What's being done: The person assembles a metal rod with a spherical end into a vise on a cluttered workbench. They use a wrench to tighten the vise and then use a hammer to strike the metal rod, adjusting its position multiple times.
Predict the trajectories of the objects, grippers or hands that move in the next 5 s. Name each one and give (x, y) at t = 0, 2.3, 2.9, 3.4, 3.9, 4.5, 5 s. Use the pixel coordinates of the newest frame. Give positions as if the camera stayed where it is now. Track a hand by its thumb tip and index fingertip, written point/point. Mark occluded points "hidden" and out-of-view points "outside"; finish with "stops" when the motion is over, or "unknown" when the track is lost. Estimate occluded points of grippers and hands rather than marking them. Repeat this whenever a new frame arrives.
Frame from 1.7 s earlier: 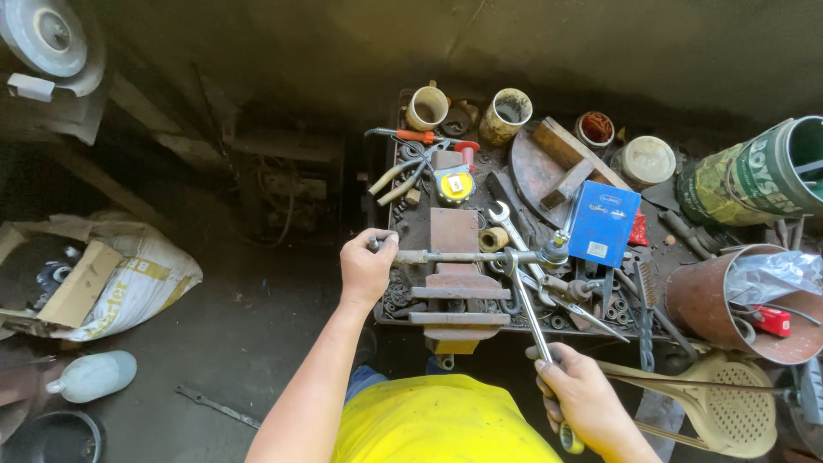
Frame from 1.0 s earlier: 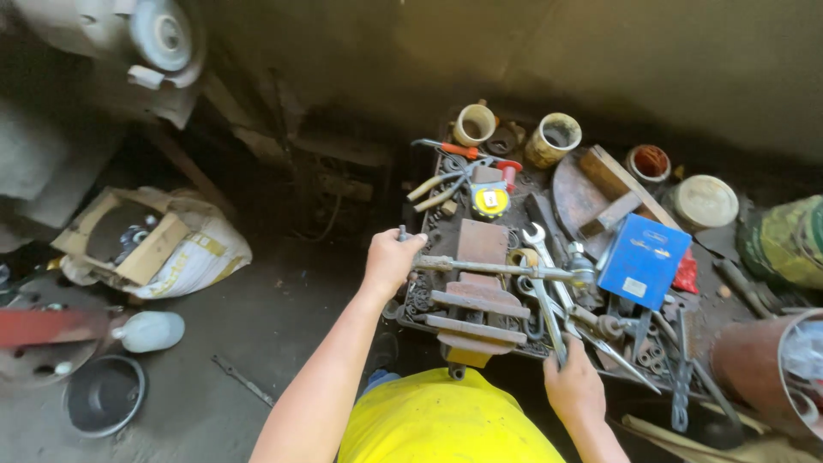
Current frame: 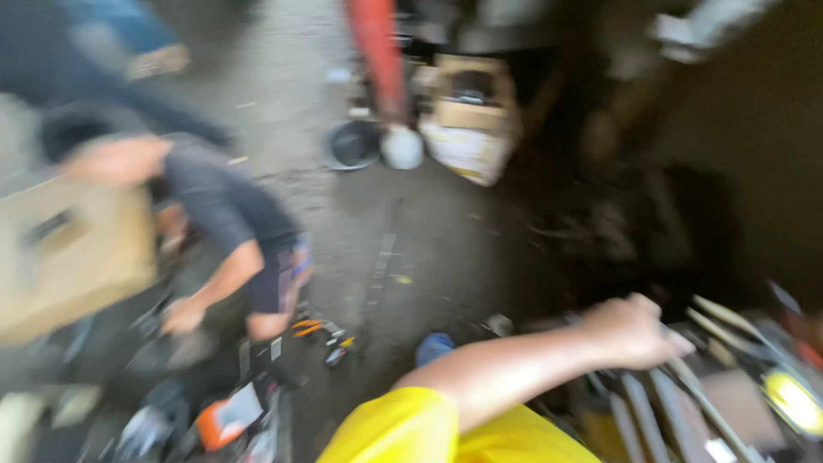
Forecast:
metal tie rod with ball joint ends: (714, 412) (717, 434) (717, 434) (717, 434) (727, 437) (710, 429) (709, 428)
left hand: (698, 344)/(649, 316) (530, 302)/(523, 296) (529, 319)/(521, 316) (668, 333)/(665, 330) (704, 405)/(690, 372) (692, 397)/(697, 381) (686, 387)/(690, 380)

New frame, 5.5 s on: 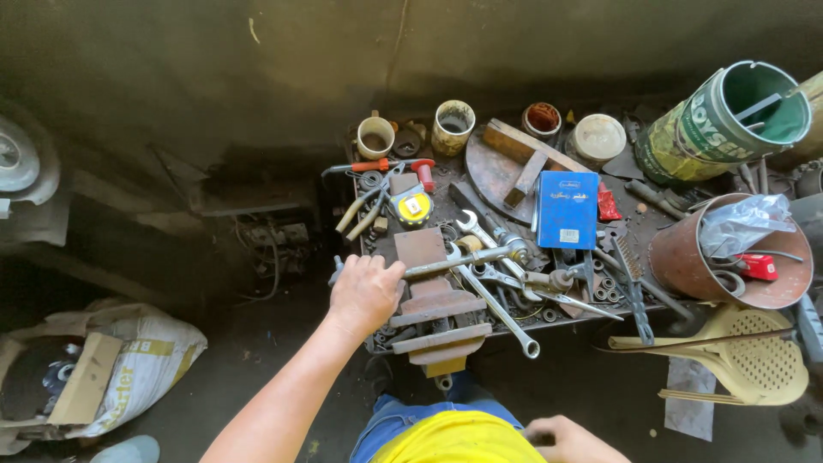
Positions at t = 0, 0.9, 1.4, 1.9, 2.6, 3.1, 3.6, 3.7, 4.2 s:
metal tie rod with ball joint ends: (432, 266) (435, 264) (434, 263) (433, 262) (443, 306) (441, 326) (441, 327) (441, 328) (432, 325)
left hand: (399, 282)/(392, 278) (404, 283)/(397, 270) (398, 284)/(390, 267) (350, 393)/(330, 389) (371, 324)/(353, 314) (371, 331)/(358, 339) (370, 329)/(358, 337) (364, 329)/(355, 339) (363, 340)/(358, 333)

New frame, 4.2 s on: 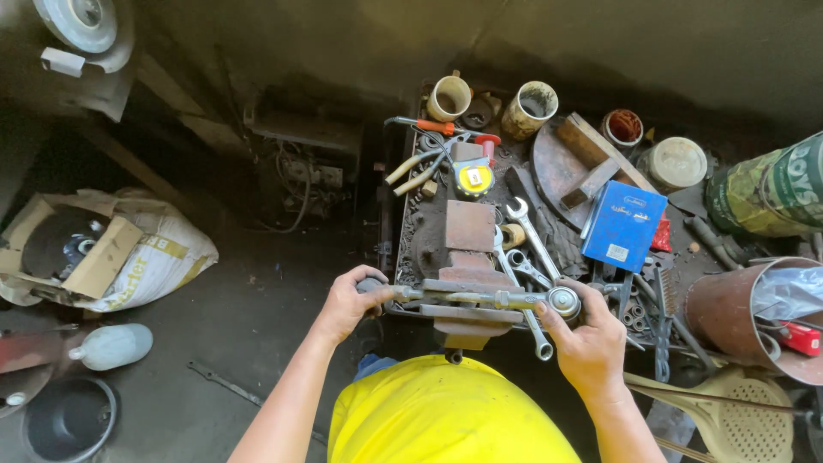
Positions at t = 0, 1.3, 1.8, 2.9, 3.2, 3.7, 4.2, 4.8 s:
metal tie rod with ball joint ends: (467, 297) (438, 293) (436, 293) (450, 298) (448, 292) stops
steel vise handle bar: (454, 356) (454, 356) (454, 356) (453, 358) (411, 364) (453, 362) (453, 351) (453, 351)
left hand: (392, 292)/(388, 285) (409, 306)/(396, 298) (411, 304)/(396, 297) (414, 307)/(396, 302) (410, 303)/(394, 299) (412, 302)/(400, 300) (409, 302)/(398, 303) (407, 303)/(394, 304)
right hand: (541, 305)/(560, 286) (510, 299)/(532, 272) (508, 300)/(534, 269) (431, 345)/(432, 340) (424, 356)/(436, 352) (463, 340)/(451, 349) (457, 381)/(475, 352) (523, 361)/(543, 357)

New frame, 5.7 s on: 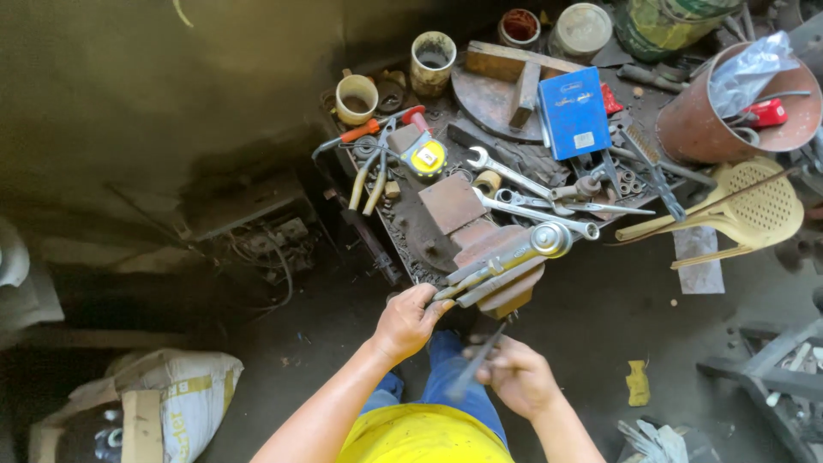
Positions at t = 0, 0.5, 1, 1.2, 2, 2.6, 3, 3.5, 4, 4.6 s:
metal tie rod with ball joint ends: (471, 280) (477, 279) (476, 280) (480, 281) (474, 283) (471, 284) (474, 285) (471, 284) (475, 280) (490, 276)
steel vise handle bar: (480, 356) (460, 330) (487, 327) (494, 344) (459, 348) (525, 322) (490, 346) (470, 343) (506, 317) (488, 343)
right hand: (498, 361)/(476, 338) (471, 377)/(459, 336) (471, 342)/(467, 315) (492, 367)/(482, 332) (474, 370)/(462, 344) (508, 329)/(532, 301) (493, 362)/(478, 334) (483, 364)/(469, 335) (500, 330)/(502, 294) (468, 359)/(480, 340)

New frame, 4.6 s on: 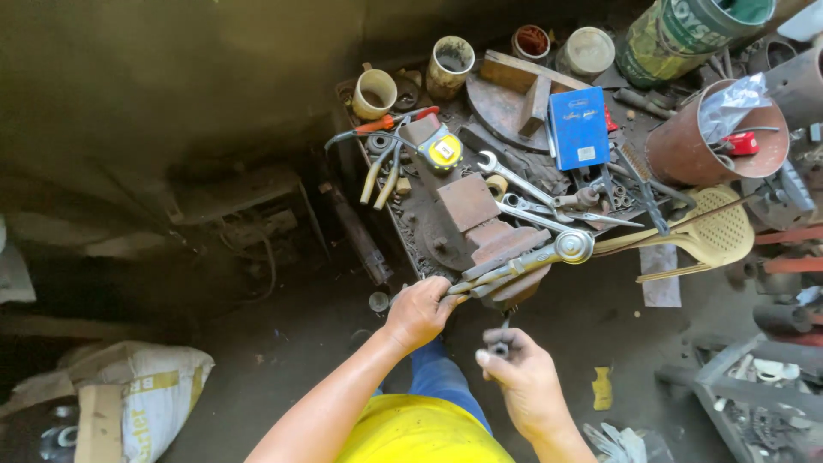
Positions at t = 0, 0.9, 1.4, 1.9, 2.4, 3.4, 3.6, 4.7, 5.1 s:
metal tie rod with ball joint ends: (489, 277) (505, 300) (518, 298) (521, 269) (513, 270) (476, 261) (474, 267) (467, 265) (487, 273)
steel vise handle bar: (502, 337) (591, 265) (568, 275) (549, 293) (544, 291) (536, 286) stops
left hand: (460, 297)/(440, 302) (461, 299)/(443, 298) (417, 326)/(394, 281) (420, 321)/(409, 283) (421, 324)/(413, 306) (406, 442)/(384, 436) outside (479, 421)/(472, 429) (595, 440)/(594, 452)
right hand: (485, 351)/(494, 333) (598, 255)/(600, 250) (566, 248)/(571, 255) (570, 258)/(572, 265) (579, 227)/(570, 224) (593, 233)/(561, 235) (596, 240)/(561, 236) (591, 257)/(561, 231) (599, 250)/(570, 232)

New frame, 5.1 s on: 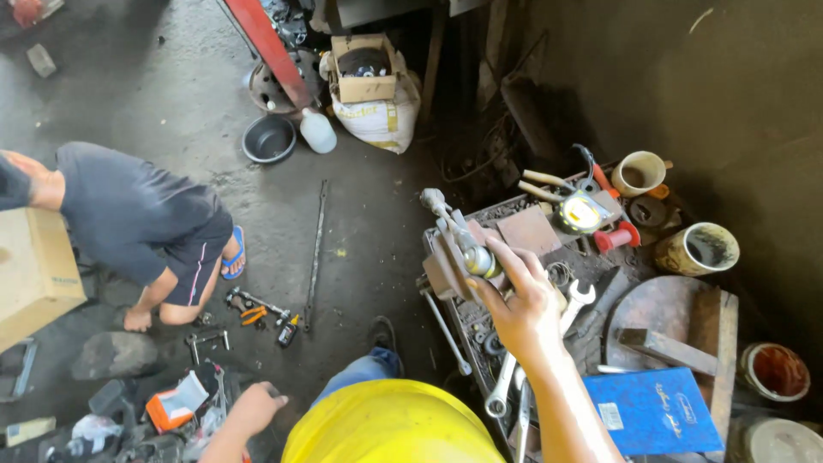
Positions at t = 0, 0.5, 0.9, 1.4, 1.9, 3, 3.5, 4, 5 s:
metal tie rod with ball joint ends: (457, 229) (458, 227) (459, 228) (459, 234) (477, 254) (465, 256) (466, 295) (468, 281) (447, 269)
long silver combination wrench: (509, 360) (509, 360) (509, 360) (509, 360) (509, 360) hidden (500, 377) (507, 378) (356, 227)
left hand: (288, 399)/(278, 399) (308, 393)/(302, 395) (308, 390)/(302, 389) (328, 350)/(327, 350) (307, 294)/(306, 298) (520, 262)/(538, 271) (482, 279)/(483, 283) (484, 284)/(478, 287) (457, 263)/(469, 293)
right hand: (474, 282)/(491, 241) (479, 280)/(490, 236) (480, 279)/(489, 237) (475, 282)/(485, 240) (457, 246)/(479, 228) (459, 253)/(522, 216) (469, 365)/(490, 375) (486, 376)/(499, 384) (319, 199)/(320, 223)

